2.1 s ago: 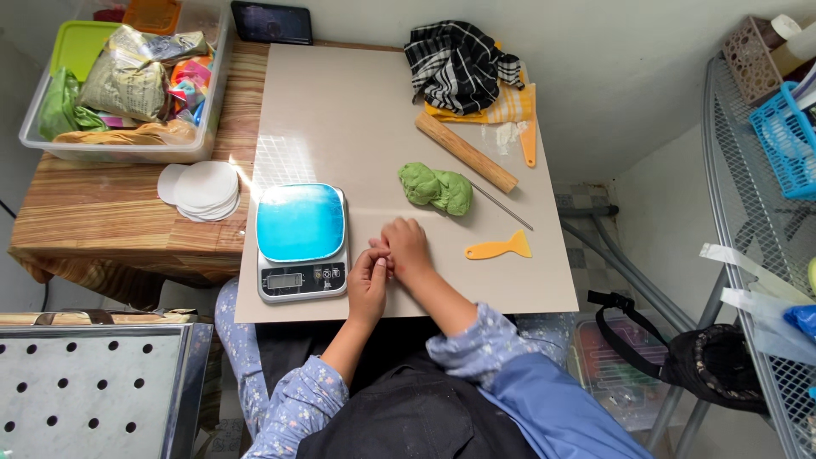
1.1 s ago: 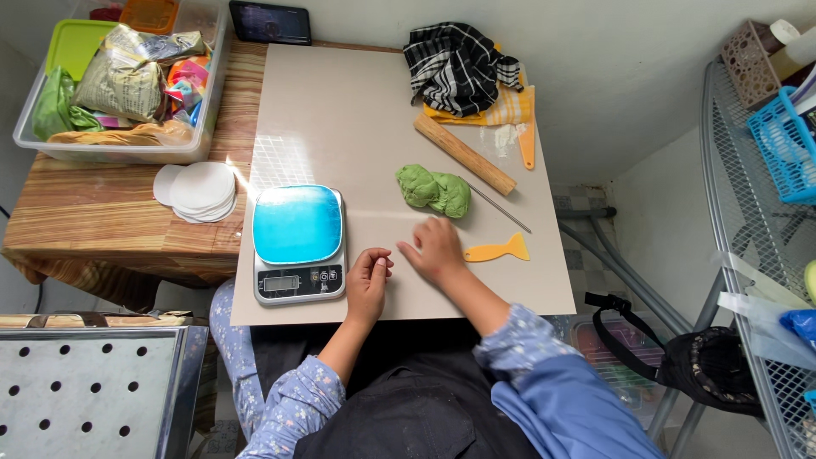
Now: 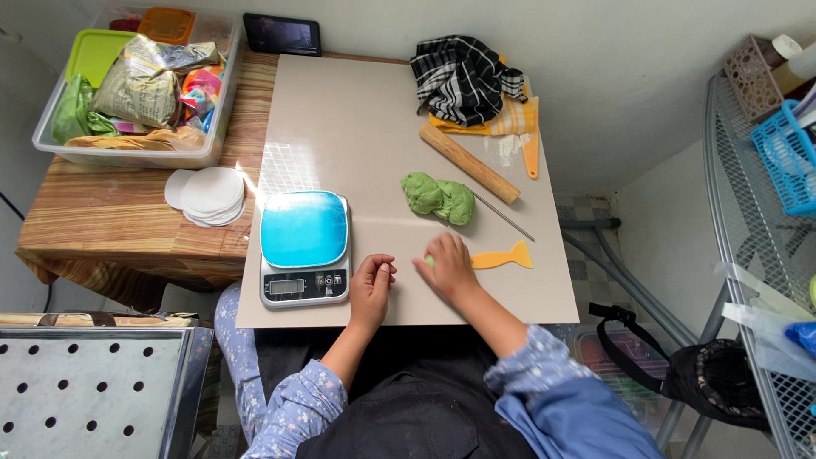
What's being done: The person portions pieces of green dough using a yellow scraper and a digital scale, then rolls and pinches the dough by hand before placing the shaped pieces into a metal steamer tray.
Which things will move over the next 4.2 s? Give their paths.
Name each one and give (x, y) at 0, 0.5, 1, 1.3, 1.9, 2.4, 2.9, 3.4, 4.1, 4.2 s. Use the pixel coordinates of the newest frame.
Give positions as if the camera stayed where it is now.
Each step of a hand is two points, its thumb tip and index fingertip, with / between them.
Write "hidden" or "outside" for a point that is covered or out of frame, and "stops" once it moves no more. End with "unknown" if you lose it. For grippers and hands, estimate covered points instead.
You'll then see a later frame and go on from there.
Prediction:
small green dough ball: (431, 261) (419, 287) (419, 270) (418, 260) (418, 256) (402, 268) (375, 268) (391, 264) stops
left hand: (382, 265)/(391, 261) (383, 266)/(392, 261) (381, 266)/(391, 262) (382, 265)/(392, 261) (401, 272)/(398, 249) (401, 265)/(408, 250) (368, 249)/(376, 247) (377, 251)/(395, 246) (376, 254)/(406, 262) (377, 255)/(407, 264)
right hand: (414, 263)/(429, 255) (411, 296)/(410, 273) (391, 287)/(386, 273) (398, 271)/(403, 238) (415, 266)/(427, 232) (413, 277)/(401, 257) (463, 257)/(458, 247) (440, 266)/(436, 262) (434, 271)/(429, 267) (433, 270)/(429, 268)

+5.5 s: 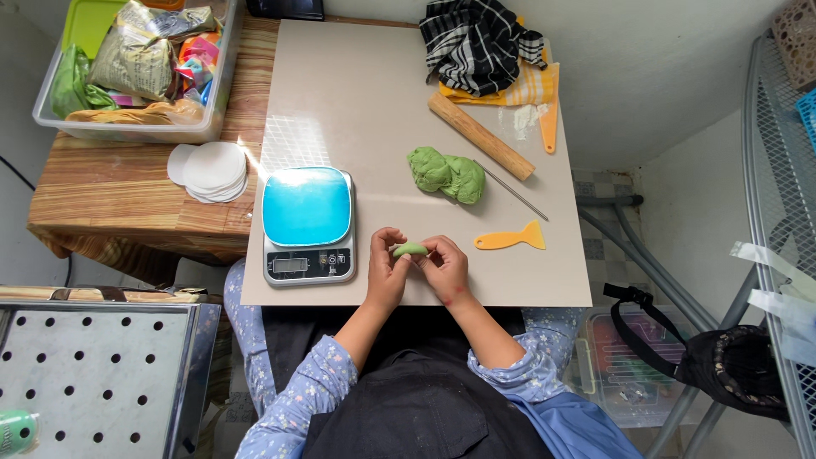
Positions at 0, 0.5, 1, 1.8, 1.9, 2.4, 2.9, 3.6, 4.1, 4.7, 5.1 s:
small green dough ball: (409, 250) (400, 276) (387, 268) (404, 267) (406, 268) (427, 253) (410, 262) (408, 258) (396, 259) (380, 246) (391, 257)
left hand: (406, 254)/(396, 234) (399, 248)/(403, 257) (361, 240)/(395, 256) (406, 244)/(410, 258) (408, 242)/(418, 260) (417, 269)/(406, 236) (400, 264)/(406, 254) (396, 238)/(414, 237) (397, 239)/(405, 221) (398, 240)/(385, 229) (382, 234)/(397, 245)
right hand: (409, 254)/(418, 249) (393, 277)/(408, 259) (413, 257)/(431, 244) (391, 284)/(406, 246) (393, 281)/(410, 251) (418, 254)/(417, 261) (415, 260)/(405, 264) (427, 254)/(411, 263) (428, 247)/(410, 257) (423, 249)/(412, 259) (421, 250)/(416, 268)

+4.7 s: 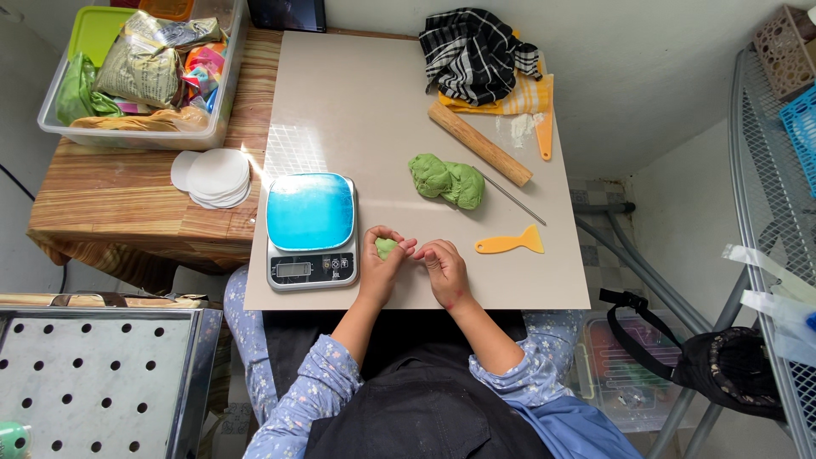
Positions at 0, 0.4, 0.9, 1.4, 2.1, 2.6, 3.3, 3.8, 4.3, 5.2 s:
small green dough ball: (385, 247) (397, 259) (399, 262) (396, 242) (395, 256) (397, 263) (389, 243) (401, 253) (395, 251) (403, 251)
left hand: (403, 242)/(390, 231) (388, 236)/(402, 247) (397, 243)/(407, 225) (403, 242)/(404, 227) (388, 239)/(404, 232) (394, 242)/(399, 227) (399, 243)/(390, 219) (391, 237)/(405, 237) (413, 249)/(406, 228) (415, 248)/(419, 243)
right hand: (429, 249)/(417, 260) (428, 251)/(421, 268) (421, 250)/(418, 264) (419, 249)/(417, 260) (418, 252)/(419, 260) (416, 252)/(419, 260) (415, 252)/(420, 259) (415, 252)/(419, 260) (411, 255)/(408, 246) (415, 263)/(423, 237)

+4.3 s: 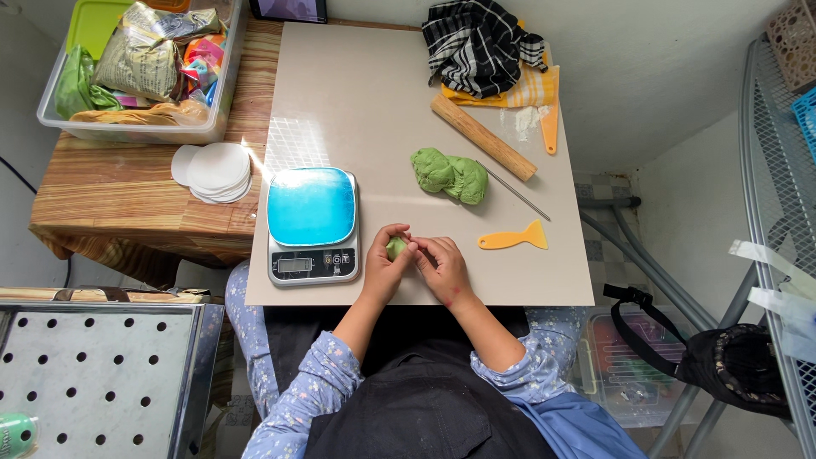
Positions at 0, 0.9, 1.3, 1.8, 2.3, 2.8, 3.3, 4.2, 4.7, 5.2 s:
left hand: (414, 245)/(407, 224) (416, 244)/(420, 239) (391, 236)/(407, 238) (388, 240)/(403, 237) (401, 240)/(397, 228) (393, 237)/(410, 252) (409, 244)/(398, 230) (396, 238)/(406, 250) (413, 248)/(380, 216) (387, 235)/(401, 237)
right hand: (411, 251)/(408, 242) (416, 260)/(424, 234) (415, 254)/(427, 227) (415, 252)/(420, 231) stops

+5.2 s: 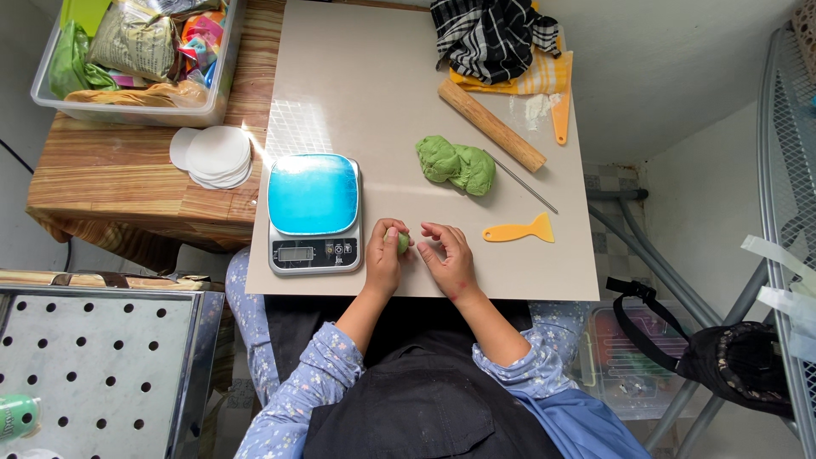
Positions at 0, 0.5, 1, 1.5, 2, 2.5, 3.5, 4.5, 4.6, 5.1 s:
small green dough ball: (402, 242) (402, 248) (386, 240) (413, 248) (421, 240) (428, 234) (428, 258) (427, 242) (423, 203) (329, 56)
left hand: (392, 226)/(405, 229) (389, 233)/(402, 221) (394, 230)/(400, 225) (398, 257)/(413, 208) (369, 238)/(372, 200) (365, 230)/(363, 199) (366, 229)/(355, 202) (355, 225)/(362, 209) (269, 208)/(275, 198) (252, 236)/(240, 209)
right hand: (418, 245)/(423, 225) (418, 244)/(422, 225) (418, 244)/(422, 225) (410, 257)/(408, 236) (393, 217)/(408, 212) (412, 236)/(413, 219) (407, 265)/(404, 242) (411, 254)/(412, 226) (407, 214)/(411, 187) (319, 66)/(326, 29)

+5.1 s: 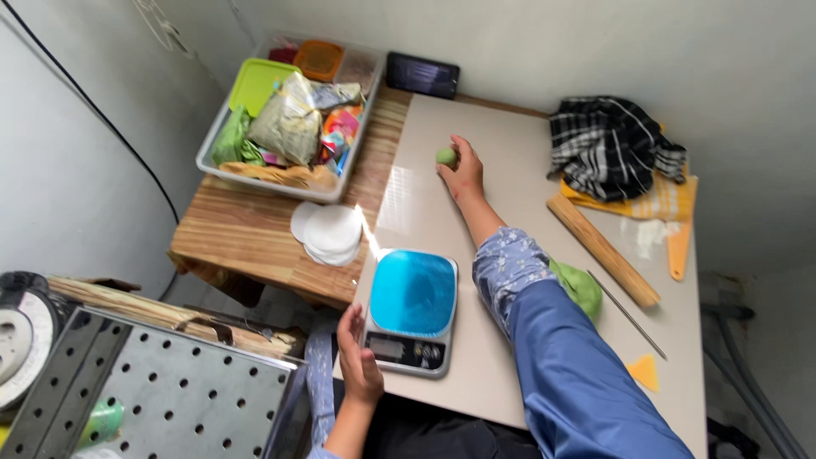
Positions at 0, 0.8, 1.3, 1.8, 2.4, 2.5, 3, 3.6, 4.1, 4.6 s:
small green dough ball: (446, 157) (444, 130) stops
large green dough lump: (575, 291) (575, 291) (575, 291) (575, 291) (575, 291) (575, 291) (562, 299) (569, 341) (561, 337) (562, 342)
yellow plastic dough scraper: (643, 372) (643, 372) (643, 372) (643, 372) (643, 372) (643, 372) (643, 372) (643, 372) (616, 382) (610, 404)
left hand: (366, 353)/(352, 310) (366, 356)/(353, 312) (368, 365)/(353, 318) (378, 375)/(357, 319) (390, 375)/(362, 321) (392, 377)/(365, 323) (390, 379)/(365, 330) (558, 387)/(548, 348) (535, 376)/(533, 363) (537, 382)/(524, 367)
right hand: (437, 167)/(451, 137) (431, 142)/(464, 104) (458, 199)/(454, 184) (462, 323)/(463, 297) (479, 326)/(481, 307) (508, 303)/(520, 277) (525, 306)/(534, 275) (602, 393)/(597, 356) (593, 384)/(610, 376) (672, 418)/(613, 390)

